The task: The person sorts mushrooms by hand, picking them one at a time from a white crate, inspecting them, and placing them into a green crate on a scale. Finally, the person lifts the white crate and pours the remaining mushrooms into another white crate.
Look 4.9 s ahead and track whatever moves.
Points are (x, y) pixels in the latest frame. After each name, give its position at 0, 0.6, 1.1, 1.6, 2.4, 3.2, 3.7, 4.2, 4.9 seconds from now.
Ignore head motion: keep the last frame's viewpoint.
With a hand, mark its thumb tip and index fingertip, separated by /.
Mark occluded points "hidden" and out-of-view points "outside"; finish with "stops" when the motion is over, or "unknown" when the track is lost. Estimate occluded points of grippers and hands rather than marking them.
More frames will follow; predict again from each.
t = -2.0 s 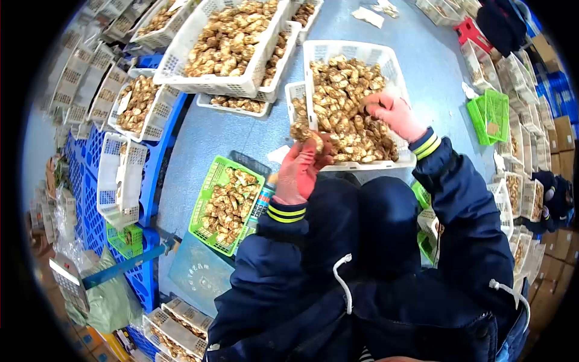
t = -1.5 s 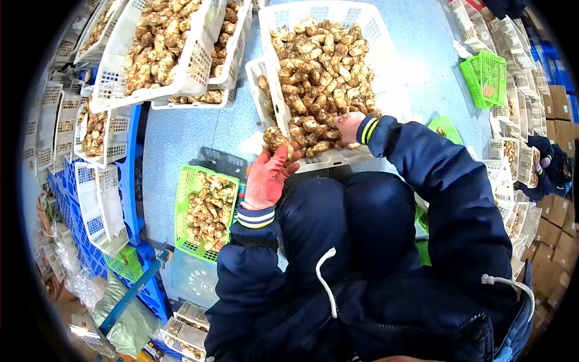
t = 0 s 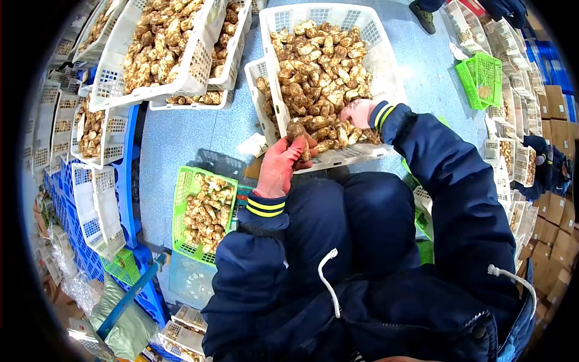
large brown-capped mushroom: (299, 140) (302, 143) (275, 154) (252, 172) (266, 162) (244, 172) (242, 173) (252, 169) (256, 168)
left hand: (299, 135)/(306, 133) (302, 142)/(307, 136) (273, 153)/(280, 145) (250, 173)/(255, 163) (266, 161)/(270, 151) (240, 172)/(245, 162) (240, 174)/(246, 163) (250, 168)/(254, 159) (254, 167)/(262, 160)
right hand: (353, 118)/(344, 116) (357, 132)/(356, 129) (357, 128)/(349, 127) (350, 138)/(349, 134) (334, 116)/(317, 105) (353, 89)/(349, 89) (332, 121)/(320, 117) (329, 123)/(316, 116) (340, 116)/(331, 108)

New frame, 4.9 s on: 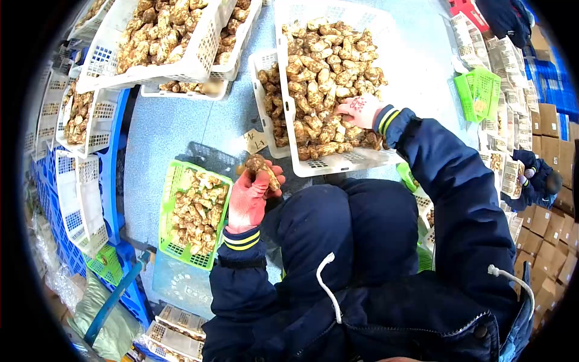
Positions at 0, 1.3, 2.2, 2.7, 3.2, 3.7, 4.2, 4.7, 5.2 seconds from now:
large brown-capped mushroom: (262, 169) (243, 179) (273, 174) (289, 163) (297, 159) hidden hidden hidden hidden
left hand: (262, 168)/(268, 161) (241, 181)/(246, 171) (274, 170)/(278, 163) (294, 159)/(296, 152) (302, 158)/(306, 152) (227, 258)/(239, 247) (243, 267)/(251, 262) (242, 259)/(249, 253) (217, 217)/(210, 208)
right hand: (348, 119)/(339, 109) (341, 95)/(339, 88) (340, 80)/(339, 72) (354, 90)/(344, 80) (364, 99)/(351, 78) (360, 130)/(356, 122) (362, 145)/(356, 144) (362, 144)/(356, 145) (355, 155)/(354, 152)

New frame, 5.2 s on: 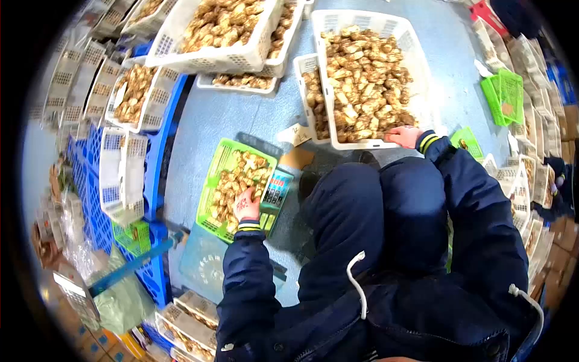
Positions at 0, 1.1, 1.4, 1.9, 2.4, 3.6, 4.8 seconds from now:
small pale mushroom: hidden (364, 43) (369, 42) (236, 187) (240, 206) hidden hidden
small dark brown mushroom: hidden hidden (355, 51) (312, 124) (341, 113) (330, 116) hidden
left hand: (257, 196)/(252, 187) (324, 118)/(328, 115) (343, 121)/(349, 116) (249, 192)/(252, 164) (237, 206)/(242, 197) (279, 238)/(284, 232) (270, 177)/(280, 175)
right hand: (386, 138)/(386, 138) (375, 38)/(363, 36) (389, 36)/(365, 27) (323, 140)/(301, 114) (344, 99)/(331, 96) (338, 114)/(326, 111) (379, 47)/(375, 39)

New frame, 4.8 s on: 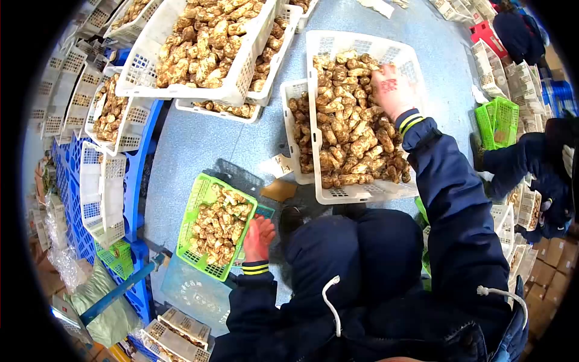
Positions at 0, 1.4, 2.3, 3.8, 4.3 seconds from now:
left hand: (251, 220)/(261, 216) (269, 219)/(276, 213) (258, 220)/(266, 215) (255, 221)/(263, 215) (345, 183)/(331, 152)
right hand: (379, 83)/(376, 73) (336, 121)/(328, 104) (337, 133)/(337, 122) (368, 119)/(362, 109) (437, 159)/(436, 155)

